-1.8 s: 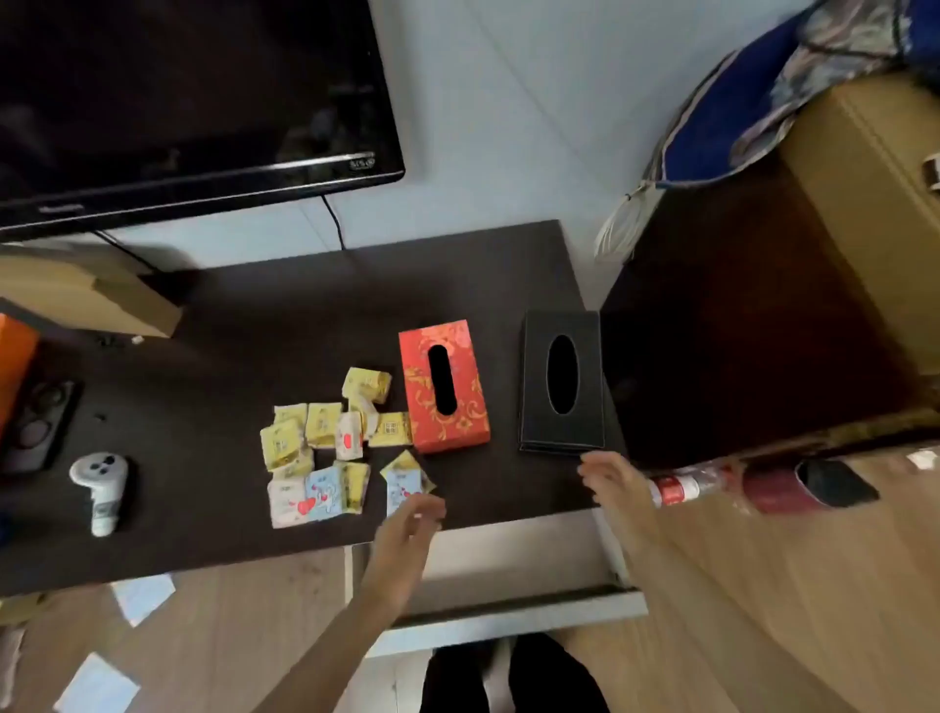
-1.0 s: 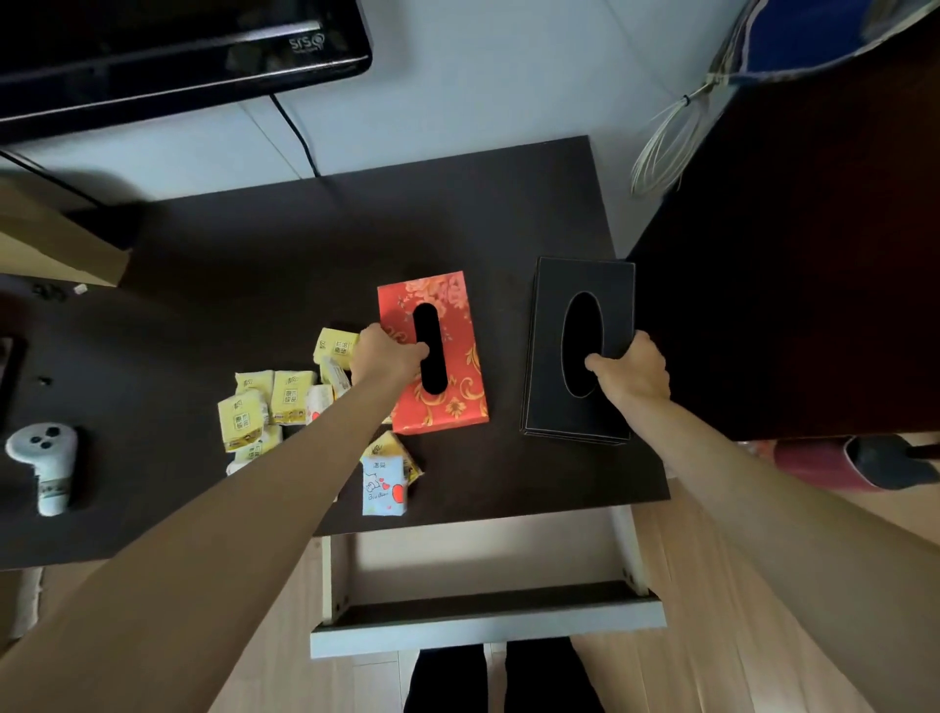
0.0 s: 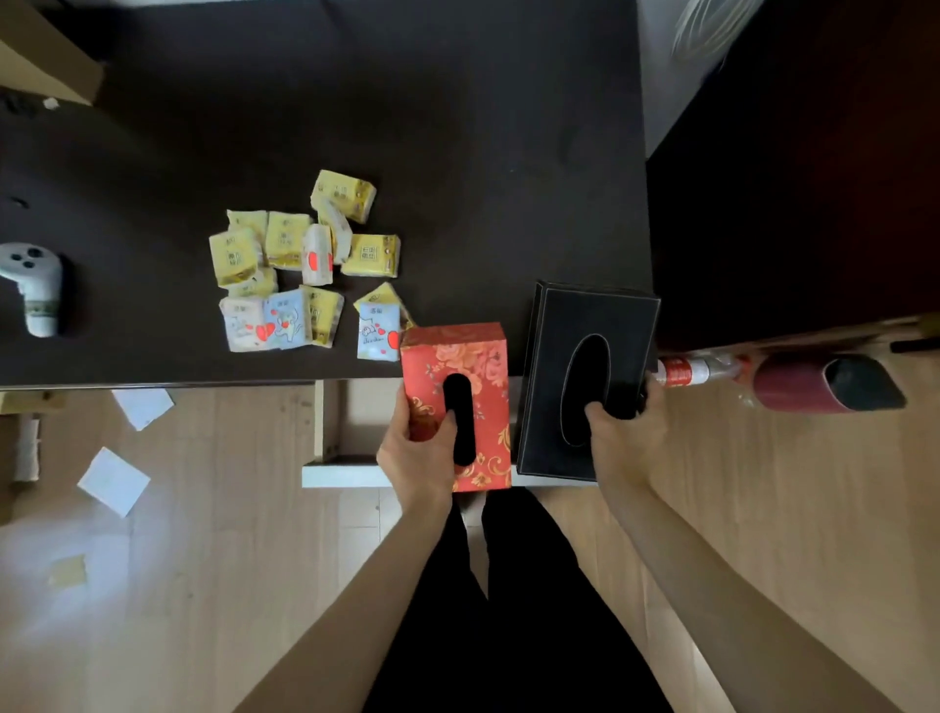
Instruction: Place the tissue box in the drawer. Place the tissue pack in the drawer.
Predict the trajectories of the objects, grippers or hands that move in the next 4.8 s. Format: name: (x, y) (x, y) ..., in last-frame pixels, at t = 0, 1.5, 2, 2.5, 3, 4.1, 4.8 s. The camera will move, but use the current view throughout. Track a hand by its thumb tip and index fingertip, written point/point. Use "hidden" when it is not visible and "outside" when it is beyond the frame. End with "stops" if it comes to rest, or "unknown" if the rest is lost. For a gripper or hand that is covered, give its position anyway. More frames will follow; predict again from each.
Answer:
red floral tissue box: (458, 409) (454, 496) (452, 497) (480, 502) stops
black tissue box: (587, 385) (538, 480) (564, 479) (565, 483) (556, 479) stops
yellow tissue pack: (235, 254) (235, 254) (235, 254) (235, 254) (235, 254) (237, 255) (313, 316)
yellow tissue pack: (335, 229) (335, 229) (335, 229) (335, 229) (335, 229) (331, 218) (479, 299)
left hand: (452, 408)/(420, 380) (443, 484)/(418, 468) (446, 485)/(417, 475) (478, 492)/(445, 480) (448, 484)/(441, 476) (253, 255)/(207, 215) (327, 315)/(327, 279)
right hand: (589, 409)/(620, 375) (540, 485)/(573, 415) (578, 485)/(590, 411) (578, 498)/(589, 417) (559, 448)/(566, 412) (335, 227)/(350, 203) (475, 322)/(505, 261)

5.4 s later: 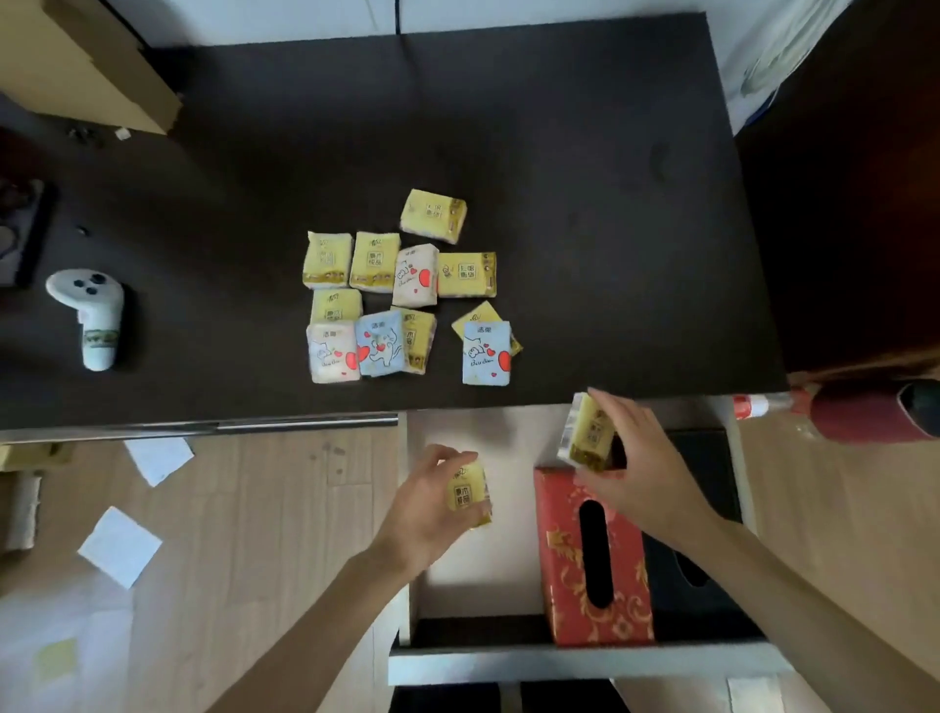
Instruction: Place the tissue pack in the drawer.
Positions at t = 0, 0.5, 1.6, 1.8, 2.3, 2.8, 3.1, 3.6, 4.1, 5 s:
yellow tissue pack: (587, 431) (518, 447) (507, 481) (509, 485) (508, 484) (505, 508) stops
blue cartoon tissue pack: (380, 343) (380, 343) (380, 343) (380, 343) (380, 343) (386, 343) (389, 343) (442, 397) (448, 392) (453, 507)
blue cartoon tissue pack: (486, 353) (486, 353) (486, 353) (486, 353) (486, 353) (486, 353) (487, 356) (491, 348) (500, 368) (501, 530)
left hand: (490, 504)/(475, 456) (465, 504)/(467, 446) (486, 509)/(455, 462) (482, 504)/(460, 458) (481, 495)/(466, 453) (428, 425)/(430, 400) (376, 390)/(387, 366) (426, 430)/(439, 409) (449, 422)/(443, 408) (467, 541)/(448, 501)
right hand: (575, 469)/(589, 389) (523, 470)/(517, 417) (510, 487)/(499, 430) (519, 492)/(504, 438) (512, 485)/(501, 432) (500, 411)/(506, 388) (478, 382)/(482, 337) (492, 390)/(492, 323) (486, 389)/(508, 360) (496, 563)/(526, 526)

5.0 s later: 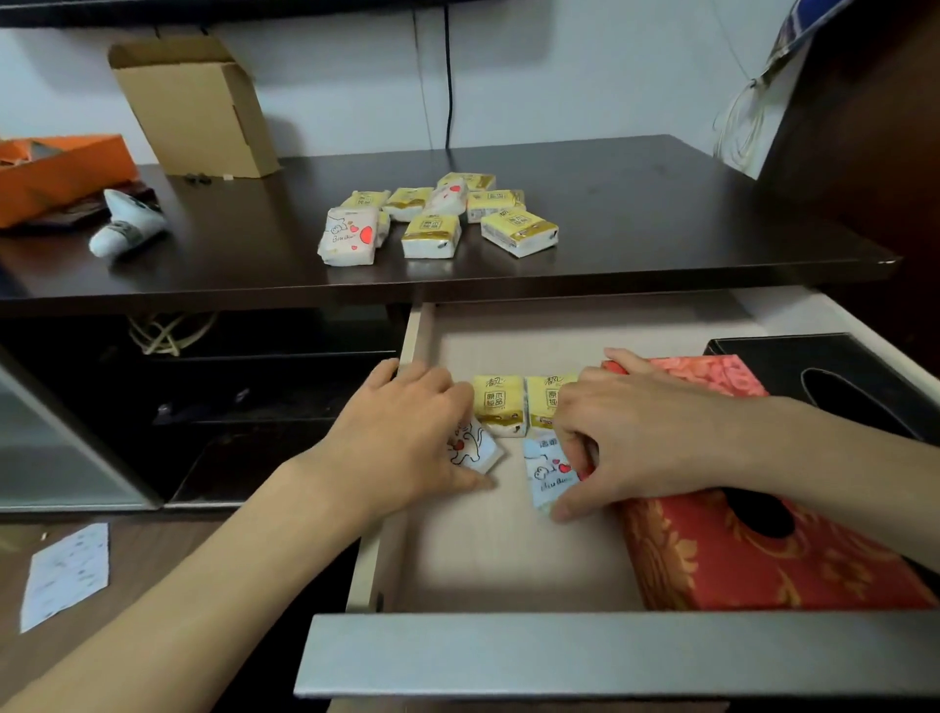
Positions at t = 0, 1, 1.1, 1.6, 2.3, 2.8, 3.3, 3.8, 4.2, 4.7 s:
blue cartoon tissue pack: (473, 445) (508, 480) (511, 477) (518, 483) (511, 478) stops
blue cartoon tissue pack: (551, 470) (574, 479) (578, 481) (586, 485) (575, 478) stops
yellow tissue pack: (432, 234) (432, 234) (432, 234) (432, 234) (430, 226) (442, 256) (461, 277) (531, 517) (524, 555) (525, 569)
yellow tissue pack: (519, 231) (519, 231) (519, 231) (519, 231) (509, 228) (523, 245) (517, 254) (608, 488) (608, 546) (597, 566)
left hand: (494, 480)/(465, 418) (510, 516)/(489, 453) (514, 515)/(497, 457) (521, 519)/(527, 439) (469, 305)/(441, 223) (450, 293)/(447, 264) (472, 293)/(458, 260) (545, 579)/(560, 471) (538, 602)/(536, 544) (511, 572)/(544, 539)
right hand: (547, 510)/(592, 459) (565, 424)/(544, 424) (564, 423)/(539, 428) (563, 412)/(565, 431) (529, 257)/(526, 238) (514, 268)/(525, 250) (495, 272)/(519, 248) (598, 553)/(577, 457) (606, 595)/(601, 525) (579, 563)/(576, 538)

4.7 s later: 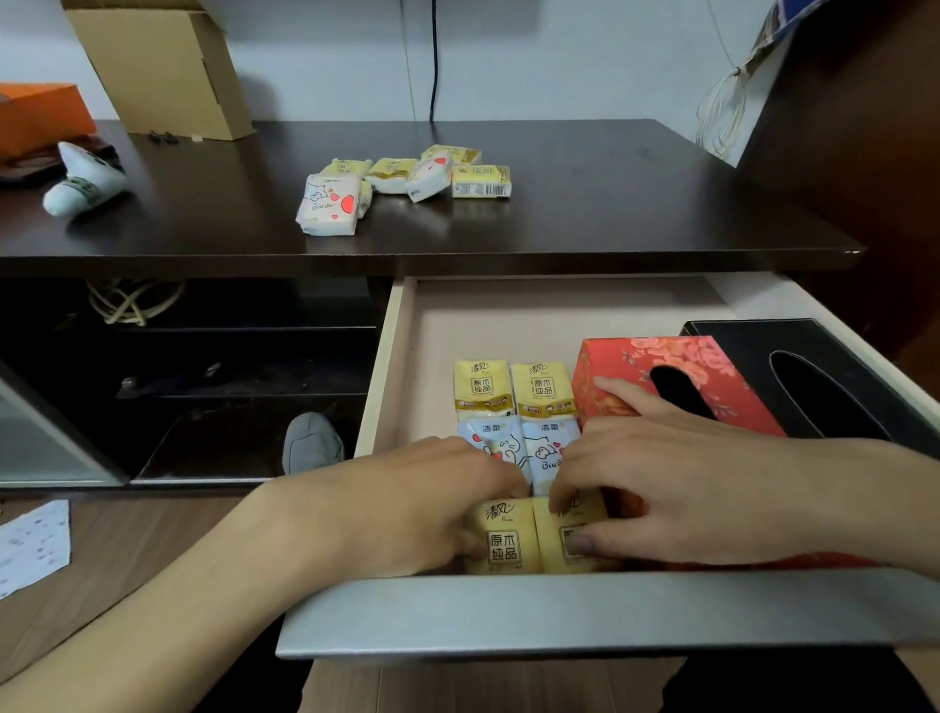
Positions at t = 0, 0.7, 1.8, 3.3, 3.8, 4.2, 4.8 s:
pink cartoon tissue pack: (329, 204) (329, 204) (329, 204) (409, 241) (488, 365) (486, 385) (482, 388)
pink cartoon tissue pack: (429, 178) (429, 178) (429, 178) (461, 220) (548, 333) (546, 374) (547, 381)
left hand: (490, 541)/(523, 509) (497, 432)/(512, 403) (481, 352)/(481, 343) (414, 257)/(406, 229) (493, 390)/(494, 327) (493, 413)/(491, 354) (501, 351)/(491, 304)
right hand: (557, 530)/(553, 508) (536, 405)/(534, 421) (533, 311)/(506, 311) (457, 245)/(474, 225) (539, 371)/(532, 288) (535, 410)/(530, 346) (528, 318)/(527, 305)

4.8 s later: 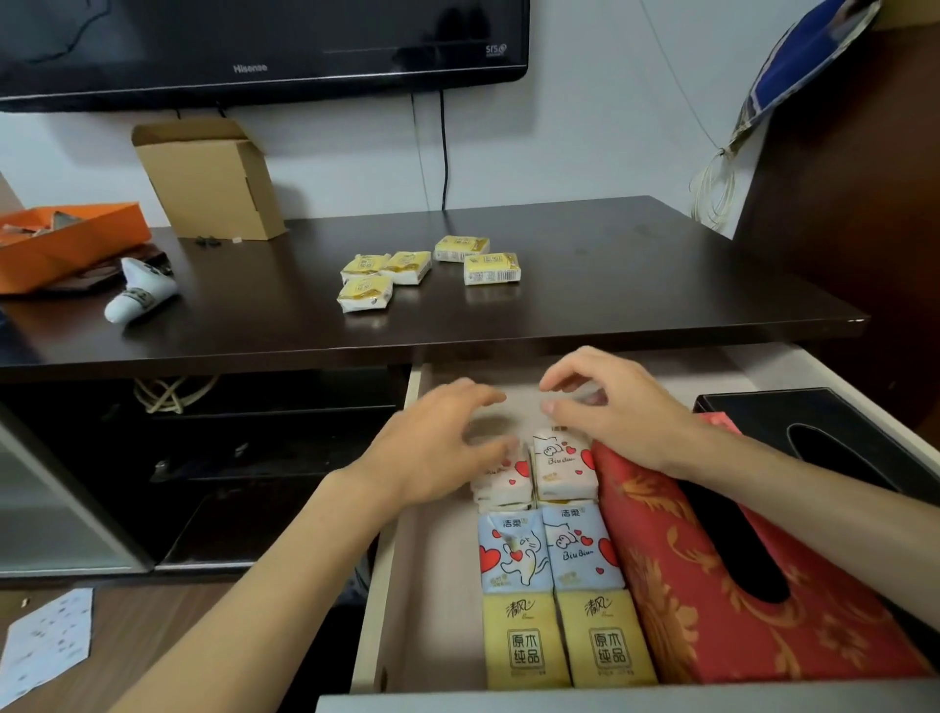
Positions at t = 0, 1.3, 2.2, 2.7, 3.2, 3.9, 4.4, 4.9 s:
yellow tissue pack: (366, 293) (405, 310) (431, 327) (465, 341) (457, 342) (464, 366) (506, 512) (509, 526)
yellow tissue pack: (492, 268) (472, 296) (489, 300) (554, 335) (536, 313) (540, 321) (560, 452) (585, 511)
left hand: (516, 436)/(505, 389) (423, 326)/(418, 317) (447, 346)/(414, 290) (481, 363)/(452, 292) (472, 356)/(438, 303) (475, 375)/(447, 328) (523, 553)/(510, 475) (532, 576)/(510, 500)
right hand: (540, 404)/(539, 390) (460, 305)/(486, 293) (474, 317)/(480, 274) (551, 376)/(533, 295) (521, 310)/(528, 298) (540, 352)/(525, 297) (552, 518)/(522, 406) (580, 581)/(557, 503)

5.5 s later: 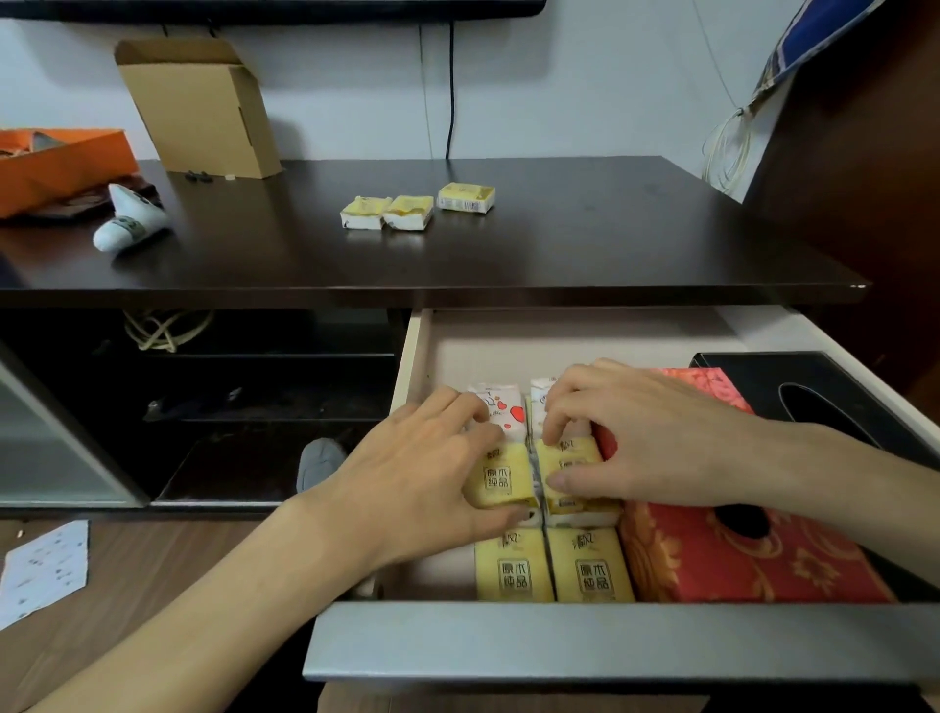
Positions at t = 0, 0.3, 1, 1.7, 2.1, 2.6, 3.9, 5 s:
yellow tissue pack: (408, 212) (408, 212) (415, 207) (435, 240) (436, 245) (438, 257) (520, 556) hidden
yellow tissue pack: (466, 197) (466, 197) (461, 195) (478, 222) (480, 233) (497, 247) (615, 560) hidden
left hand: (532, 504)/(510, 428) (460, 318)/(455, 295) (431, 233)/(414, 222) (459, 267)/(423, 224) (442, 273)/(428, 222) (452, 286)/(436, 238) (522, 582)/(536, 516) (379, 225)/(371, 211)
right hand: (544, 480)/(542, 447) (523, 287)/(513, 284) (478, 220)/(478, 196) (469, 260)/(490, 240) (480, 258)/(484, 211) (481, 275)/(496, 235) (598, 560)/(581, 532) (514, 250)/(506, 239)

